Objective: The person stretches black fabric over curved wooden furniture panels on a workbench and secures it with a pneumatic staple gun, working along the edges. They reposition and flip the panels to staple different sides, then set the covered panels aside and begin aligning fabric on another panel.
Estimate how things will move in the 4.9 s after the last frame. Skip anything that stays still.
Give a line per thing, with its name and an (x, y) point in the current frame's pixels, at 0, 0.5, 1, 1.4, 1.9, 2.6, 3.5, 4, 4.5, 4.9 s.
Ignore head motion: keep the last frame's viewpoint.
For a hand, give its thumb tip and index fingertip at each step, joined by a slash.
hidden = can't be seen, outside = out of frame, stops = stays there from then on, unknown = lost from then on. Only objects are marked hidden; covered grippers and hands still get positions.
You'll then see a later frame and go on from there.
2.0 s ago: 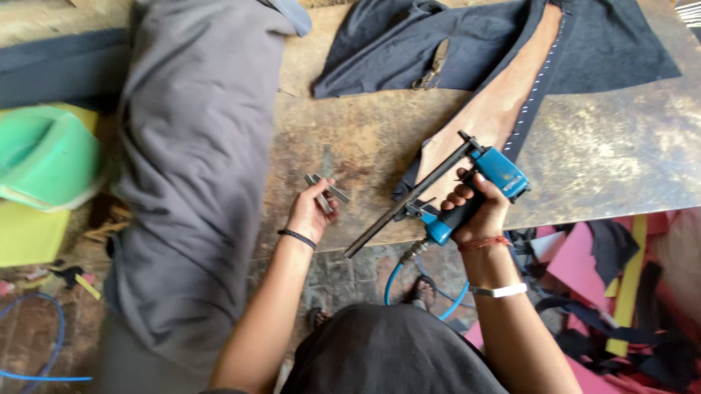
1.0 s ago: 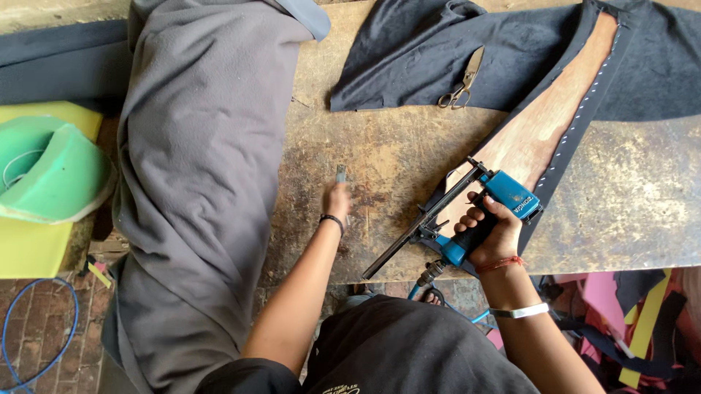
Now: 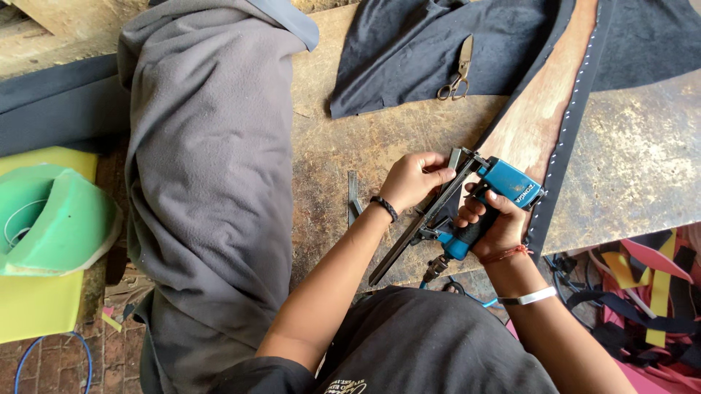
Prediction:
blue pneumatic staple gun: (495, 197) (553, 203) (586, 215) (581, 164) (607, 179) (582, 188) (598, 189) (648, 85) (630, 98) (608, 153)
long curved wooden panel covered in black fabric: (542, 115) (542, 115) (542, 115) (535, 127) (585, 114) (588, 90) (591, 114) (580, 120) (578, 123) (603, 117)
left hand: (454, 172)/(452, 165) (435, 203)/(444, 209) (523, 197)/(532, 235) (465, 161)/(448, 144) (501, 170)/(488, 171) (552, 117)/(540, 112) (567, 118)/(563, 81) (558, 116)/(556, 80) (556, 122)/(556, 79) (552, 130)/(540, 120)
right hand: (492, 194)/(470, 188) (563, 199)/(543, 187) (582, 215)/(554, 206) (576, 182)/(582, 167) (562, 164)/(561, 155) (579, 103)/(560, 110) (583, 231)/(594, 194) (620, 105)/(622, 110) (608, 122)/(611, 126) (592, 174)/(600, 177)

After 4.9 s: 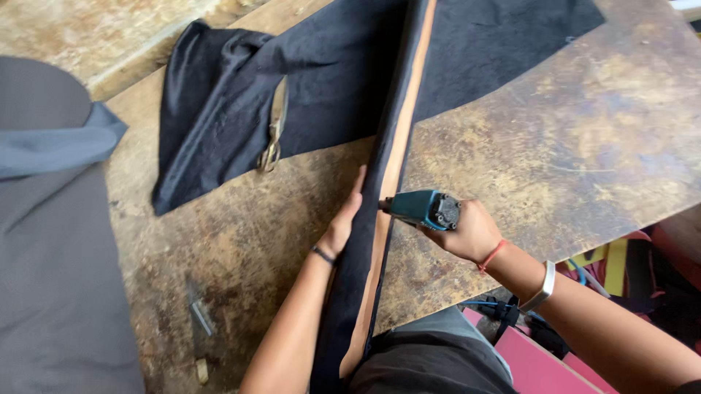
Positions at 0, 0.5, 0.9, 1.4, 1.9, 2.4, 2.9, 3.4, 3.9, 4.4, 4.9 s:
blue pneumatic staple gun: (423, 209) (438, 171) (422, 174) (397, 254) (394, 205) (379, 262) (359, 275) (350, 299) (344, 337) (318, 327) (311, 330)
long curved wooden panel covered in black fabric: (378, 192) (378, 200) (375, 202) (365, 210) (359, 202) (358, 209) (343, 209) (341, 223) (332, 248) (315, 251) (304, 256)
left hand: (355, 195)/(363, 167) (377, 204)/(369, 157) (372, 207)/(367, 153) (339, 238)/(338, 203) (346, 245)/(333, 193) (332, 258)/(327, 213) (319, 280)/(307, 230) (333, 301)/(300, 243) (314, 352)/(286, 280) (292, 344)/(267, 279) (283, 345)/(256, 287)
right hand: (421, 228)/(438, 223) (431, 189)/(437, 183) (425, 193)/(434, 189) (399, 269)/(416, 264) (398, 222)/(407, 215) (386, 280)/(403, 274) (365, 289)/(381, 283) (355, 313)/(375, 298) (353, 347)/(370, 331) (324, 337)/(352, 325) (320, 345)/(348, 336)

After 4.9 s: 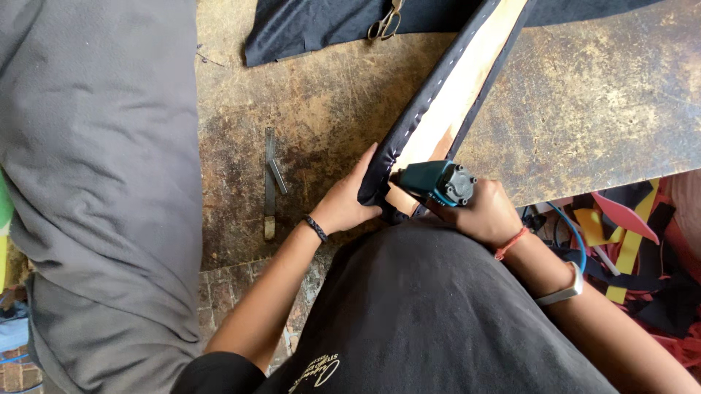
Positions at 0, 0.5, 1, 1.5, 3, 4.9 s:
blue pneumatic staple gun: (436, 183) (531, 116) (527, 97) (527, 97) hidden hidden
long curved wooden panel covered in black fabric: (447, 107) (489, 9) (479, 59) (318, 87) outside outside
left hand: (380, 211)/(373, 141) (352, 194)/(369, 148) (417, 243)/(371, 205) (349, 326)/(288, 350) outside unknown
right hand: (433, 205)/(456, 206) (523, 142)/(536, 119) (474, 68)/(453, 75) (364, 166)/(325, 158) outside outside

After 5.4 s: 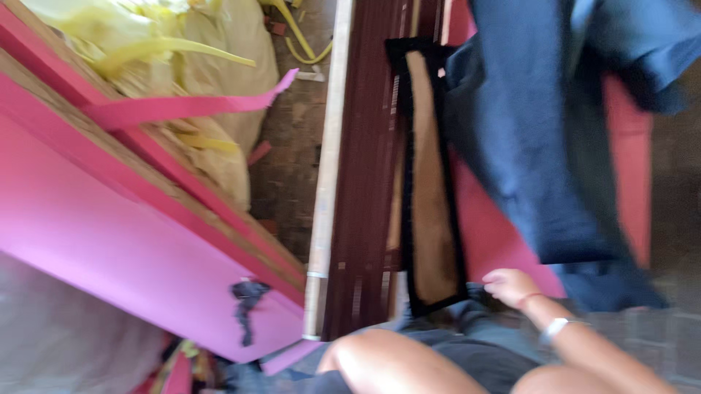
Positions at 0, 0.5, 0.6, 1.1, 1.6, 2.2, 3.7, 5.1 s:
triangular panel draped in dark grey fabric: (471, 120) (471, 120) (471, 120) (471, 120) (471, 120) (471, 120) (533, 121) (604, 376)
right hand: (483, 285)/(479, 276) (485, 294)/(482, 286) (478, 277)/(474, 272) outside outside (493, 216)/(503, 207) (506, 202)/(538, 199) outside

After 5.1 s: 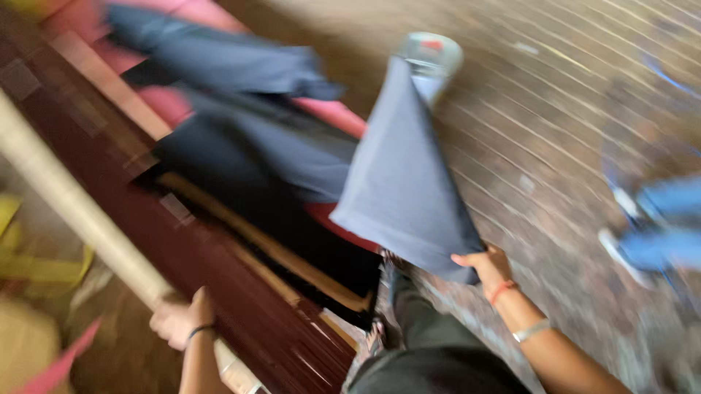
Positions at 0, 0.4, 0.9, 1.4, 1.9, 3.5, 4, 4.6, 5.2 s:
triangular panel draped in dark grey fabric: (403, 186) (519, 299) outside outside outside outside outside outside outside
left hand: (206, 290)/(154, 304) (394, 280)/(388, 266) outside outside outside outside outside outside outside
right hand: (455, 260)/(460, 247) outside/(562, 384) outside outside outside unknown

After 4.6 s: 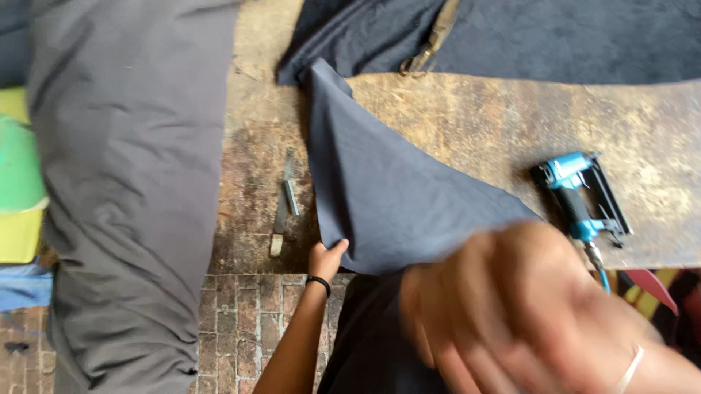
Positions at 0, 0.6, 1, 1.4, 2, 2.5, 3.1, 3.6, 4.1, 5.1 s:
triangular panel draped in dark grey fabric: (394, 192) (382, 195) (384, 191) (386, 202) (385, 195) (388, 189) (382, 191) (393, 195) (361, 160) (362, 167)
left hand: (344, 241)/(341, 241) (329, 247)/(330, 250) (305, 232)/(304, 218) (326, 254)/(326, 261) (325, 246)/(310, 242) (326, 128)/(309, 120) (305, 72)/(294, 68) (377, 167)/(372, 150) (365, 231)/(348, 202) (349, 267)/(343, 249)
right hand: (555, 369)/(488, 365) (514, 234)/(517, 229) (556, 202)/(564, 201) (519, 228)/(530, 218) (474, 222)/(471, 214) (391, 226)/(376, 194) (398, 241)/(378, 205) (396, 240)/(380, 205) (371, 215)/(369, 163) (386, 199)/(386, 166)

